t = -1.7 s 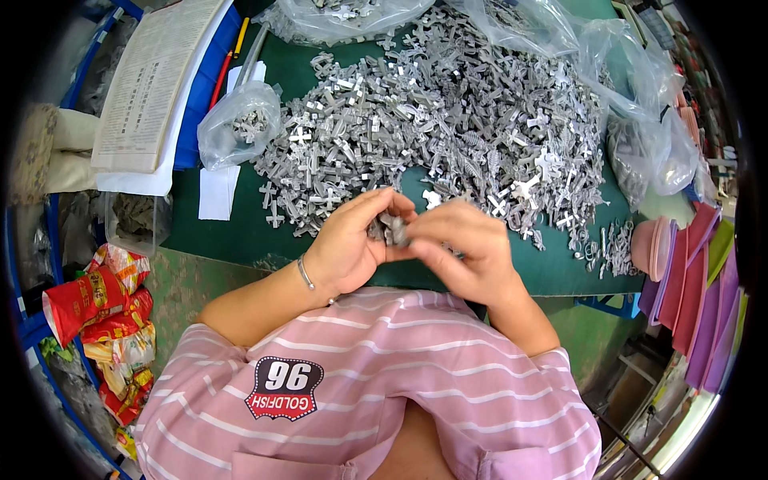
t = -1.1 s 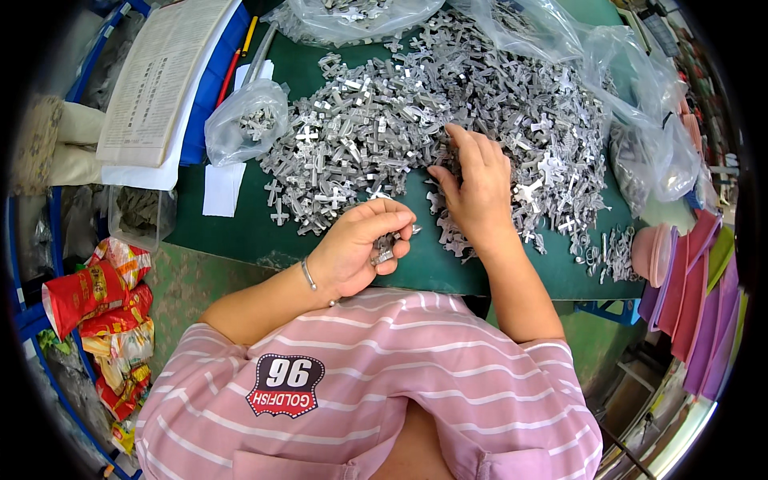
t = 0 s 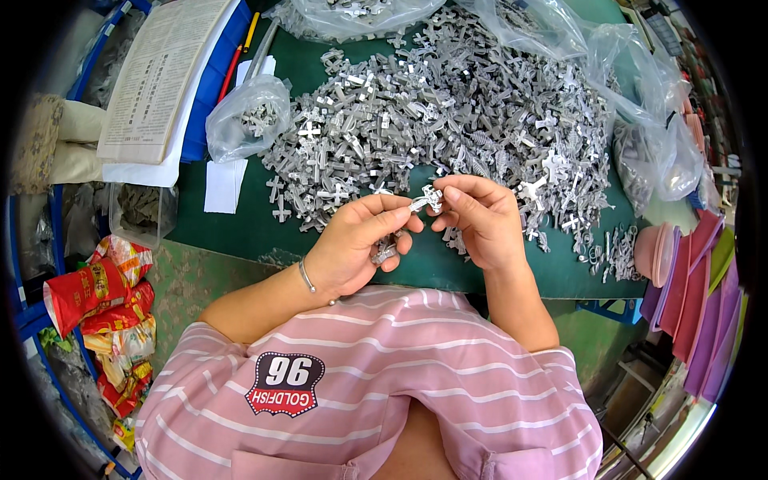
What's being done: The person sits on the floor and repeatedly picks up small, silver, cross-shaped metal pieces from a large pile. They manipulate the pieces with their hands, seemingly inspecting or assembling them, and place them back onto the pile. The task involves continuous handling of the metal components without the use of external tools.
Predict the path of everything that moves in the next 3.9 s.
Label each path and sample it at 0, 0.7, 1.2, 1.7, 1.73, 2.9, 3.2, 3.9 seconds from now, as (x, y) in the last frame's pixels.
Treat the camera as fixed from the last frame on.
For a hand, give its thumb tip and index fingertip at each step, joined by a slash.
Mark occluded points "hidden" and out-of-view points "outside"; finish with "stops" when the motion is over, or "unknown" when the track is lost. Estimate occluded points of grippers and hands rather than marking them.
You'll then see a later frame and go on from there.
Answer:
handful of silver crosses: (385, 248) (382, 248) (386, 248) (380, 242) (381, 244) (348, 246) (352, 248) (363, 251)
left hand: (402, 209)/(412, 210) (402, 215)/(401, 220) (405, 211)/(414, 216) (397, 209)/(407, 215) (396, 211)/(406, 219) (362, 214)/(367, 215) (365, 217)/(369, 218) (380, 221)/(382, 221)
right hand: (450, 191)/(438, 181) (513, 146)/(525, 136) (451, 201)/(444, 192) (413, 242)/(411, 232) (414, 228)/(412, 218) (398, 208)/(393, 190) (412, 198)/(413, 185) (430, 203)/(424, 193)

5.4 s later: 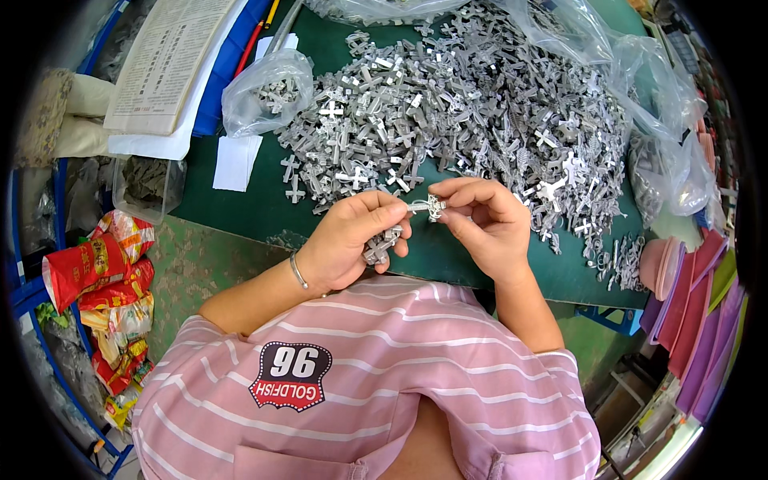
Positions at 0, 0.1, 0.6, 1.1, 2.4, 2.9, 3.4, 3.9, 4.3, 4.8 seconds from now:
silver metal cross: hidden hidden hidden hidden hidden (416, 185) (423, 184) (435, 206) (433, 204) hidden
left hand: (395, 203)/(404, 216) (397, 206)/(404, 216) (401, 212)/(405, 215) (400, 215)/(412, 224) (399, 213)/(412, 213) (397, 213)/(397, 220) (399, 213)/(404, 217) (410, 216)/(414, 217) (408, 212)/(414, 218) (401, 211)/(409, 227)
right hand: (445, 214)/(450, 202) (445, 216)/(452, 199) (447, 213)/(451, 196) (446, 179)/(448, 168) (449, 222)/(452, 218) (425, 191)/(431, 184) (436, 196)/(435, 190) (458, 200)/(443, 197) (454, 191)/(442, 188) (491, 167)/(486, 143)

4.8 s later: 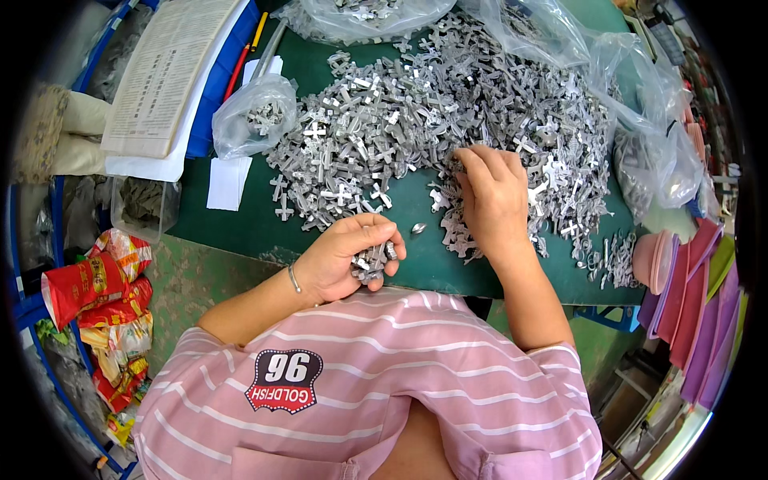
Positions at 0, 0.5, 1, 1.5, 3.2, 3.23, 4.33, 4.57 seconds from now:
handful of silver crosses: (372, 260) (371, 254) (370, 252) (367, 249) (363, 246) (364, 246) (367, 249) (376, 247)
silver metal cross: hidden hidden (408, 217) (391, 224) hidden hidden hidden hidden
left hand: (384, 224)/(393, 238) (382, 218)/(391, 230) (383, 220)/(389, 218) (375, 214)/(387, 211) (371, 221)/(380, 212) (372, 222)/(382, 212) (378, 223)/(381, 220) (388, 220)/(390, 217)
right hand: (471, 176)/(464, 153) (460, 181)/(458, 170) (436, 208)/(432, 200) (417, 246)/(417, 239) (424, 220)/(415, 218) (423, 223)/(414, 221) (425, 207)/(432, 203) (419, 204)/(414, 205)

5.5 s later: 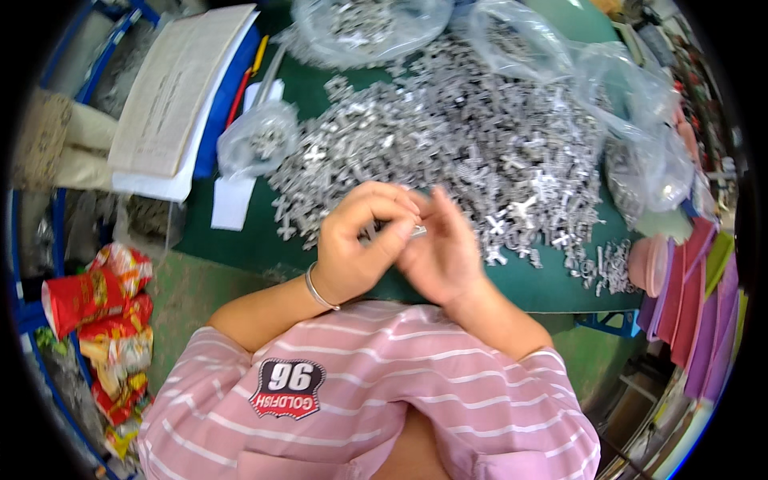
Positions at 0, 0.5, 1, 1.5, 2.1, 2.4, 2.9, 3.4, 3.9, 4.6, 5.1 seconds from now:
handful of silver crosses: (396, 230) (584, 132) hidden hidden hidden hidden hidden hidden hidden hidden hidden
silver metal cross: hidden hidden hidden (389, 223) (384, 210) (382, 210) (384, 236) (391, 236) (384, 243) hidden hidden
left hand: (406, 223)/(407, 222) (389, 216)/(391, 210) (342, 271)/(337, 253) (356, 237)/(356, 232) (368, 250)/(370, 229) (361, 245)/(364, 226) (369, 243)/(372, 227) (376, 254)/(375, 240) (380, 260)/(375, 249) (268, 176)/(275, 161) (365, 263)/(365, 237)
right hand: (440, 193)/(404, 186) (602, 123)/(591, 106) (546, 140)/(543, 133) (425, 223)/(422, 209) (401, 210)/(403, 206) (397, 212)/(396, 205) (403, 235)/(396, 226) (407, 232)/(396, 223) (395, 236)/(384, 226) (388, 246)/(391, 230) (392, 245)/(380, 225)

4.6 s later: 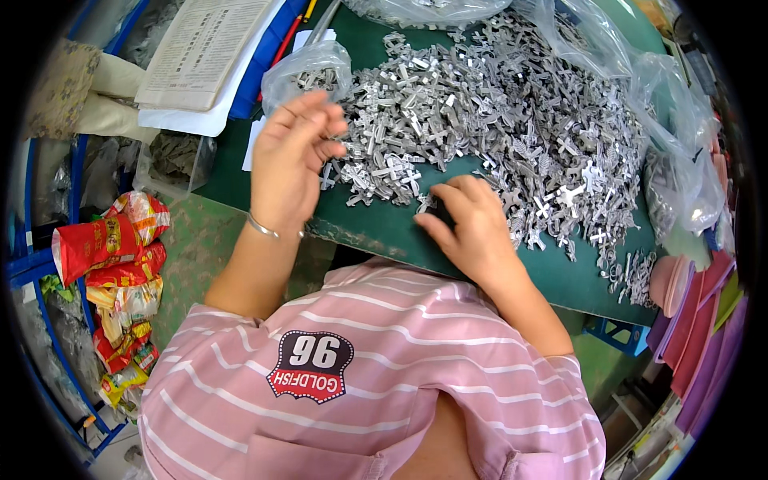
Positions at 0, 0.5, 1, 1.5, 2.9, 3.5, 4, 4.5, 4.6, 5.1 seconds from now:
silver metal cross: (426, 203) (423, 204) (398, 221) hidden hidden hidden hidden hidden hidden hidden
silver metal cross: hidden hidden hidden hidden (429, 177) (419, 204) hidden hidden hidden hidden
silver metal cross: hidden hidden hidden hidden hidden hidden hidden (403, 193) (408, 192) (423, 194)
small bunch of silver crosses: hidden hidden hidden hidden (356, 235) (380, 206) (326, 208) (363, 204) (366, 203) (373, 202)
left hand: (321, 114)/(329, 101) (410, 225)/(414, 197) (391, 198)/(408, 208) (382, 219)/(384, 217) (373, 200)/(376, 204) (403, 207)/(412, 194) (322, 172)/(333, 182) (389, 208)/(388, 192) (393, 207)/(391, 193) (401, 202)/(402, 184)
right hand: (433, 212)/(440, 196) (441, 210)/(431, 188) (432, 240)/(418, 227) (424, 200)/(426, 192) (441, 193)/(445, 187) (431, 215)/(426, 211) (401, 185)/(402, 162) (424, 193)/(422, 183) (432, 190)/(428, 180) (440, 186)/(431, 180)

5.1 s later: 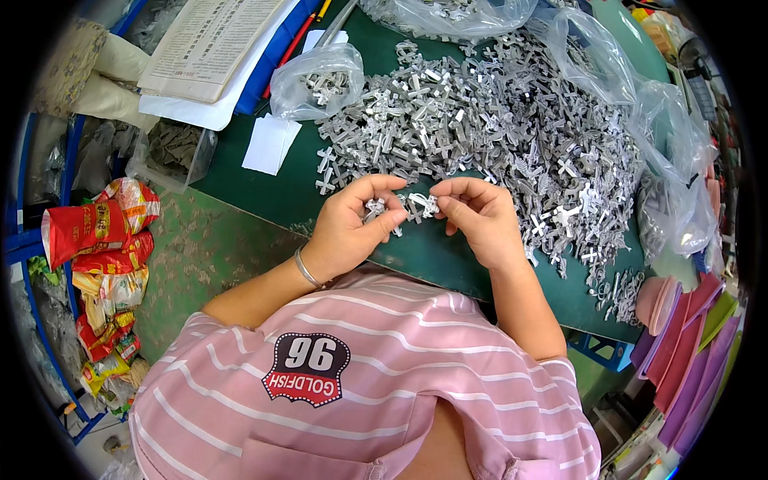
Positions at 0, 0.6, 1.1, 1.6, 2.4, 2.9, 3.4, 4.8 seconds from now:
small bunch of silver crosses: (374, 210) (388, 209) (377, 202) (389, 219) (363, 223) (379, 218) (378, 220) (354, 209)
left hand: (403, 212)/(405, 195) (412, 214)/(416, 189) (400, 203)/(402, 192) (414, 231)/(413, 213) (386, 199)/(387, 197) (412, 226)/(409, 219) (412, 227)/(408, 220) (357, 181)/(372, 181)
right hand: (442, 199)/(433, 192) (439, 208)/(436, 197) (441, 217)/(449, 199) (451, 210)/(443, 197) (439, 217)/(443, 205) (438, 222)/(453, 210) (437, 224)/(453, 211) (432, 207)/(427, 197)

